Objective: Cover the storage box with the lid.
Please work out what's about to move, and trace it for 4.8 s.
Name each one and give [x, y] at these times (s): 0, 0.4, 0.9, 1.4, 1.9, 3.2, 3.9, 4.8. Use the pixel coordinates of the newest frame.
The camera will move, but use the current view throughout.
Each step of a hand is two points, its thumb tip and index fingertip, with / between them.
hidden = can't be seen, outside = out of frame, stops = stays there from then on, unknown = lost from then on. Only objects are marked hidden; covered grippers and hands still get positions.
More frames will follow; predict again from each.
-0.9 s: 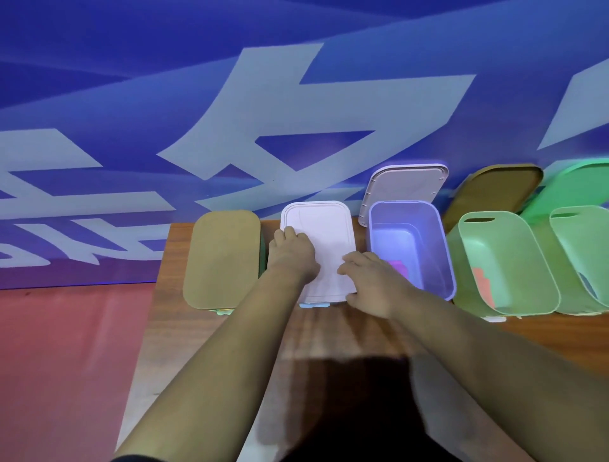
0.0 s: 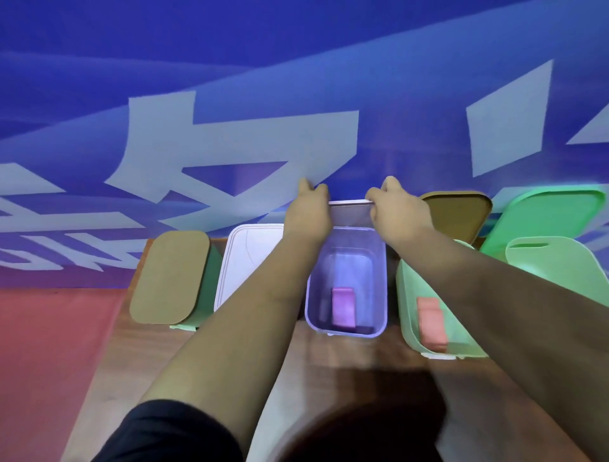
pale lilac lid: [350, 214] [352, 229] [349, 282] [348, 289] [346, 275] [343, 266] stops
brown lid: [455, 215] [455, 215] [455, 215] [455, 215] [455, 215] [451, 216] [448, 227] [452, 295]
left hand: [317, 211]/[320, 205] [324, 229]/[326, 222] [315, 334]/[314, 328] [320, 342]/[315, 339] [322, 327]/[320, 324] [431, 221]/[431, 204] [424, 224]/[422, 221] [422, 355]/[435, 340]
right hand: [382, 208]/[378, 206] [392, 233]/[384, 231] [380, 343]/[370, 326] [381, 357]/[372, 344] [386, 338]/[377, 332] [482, 229]/[486, 205] [488, 230]/[485, 221] [494, 363]/[490, 339]

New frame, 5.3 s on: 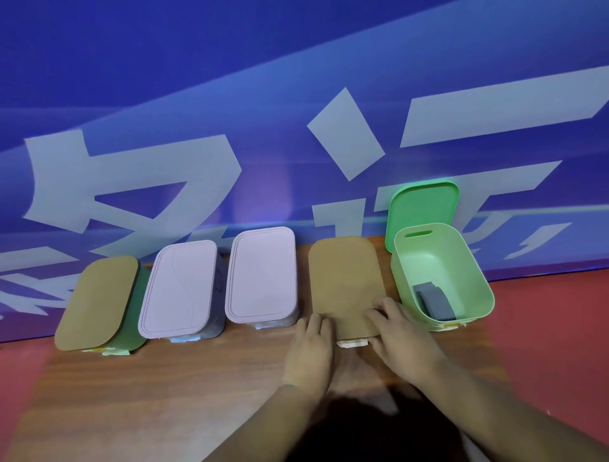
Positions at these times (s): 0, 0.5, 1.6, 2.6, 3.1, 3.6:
bright green lid: [422, 209] [422, 209] [424, 204] [432, 243] [433, 269] [434, 271]
left hand: [319, 353]/[329, 336] [336, 325]/[323, 300] [409, 208]/[406, 192] [425, 275]/[436, 258] [430, 327]/[438, 311] [430, 326]/[431, 328]
right hand: [374, 345]/[369, 319] [368, 333]/[364, 302] [447, 201]/[449, 178] [493, 268]/[478, 250] [494, 322]/[477, 295] [475, 323]/[472, 305]

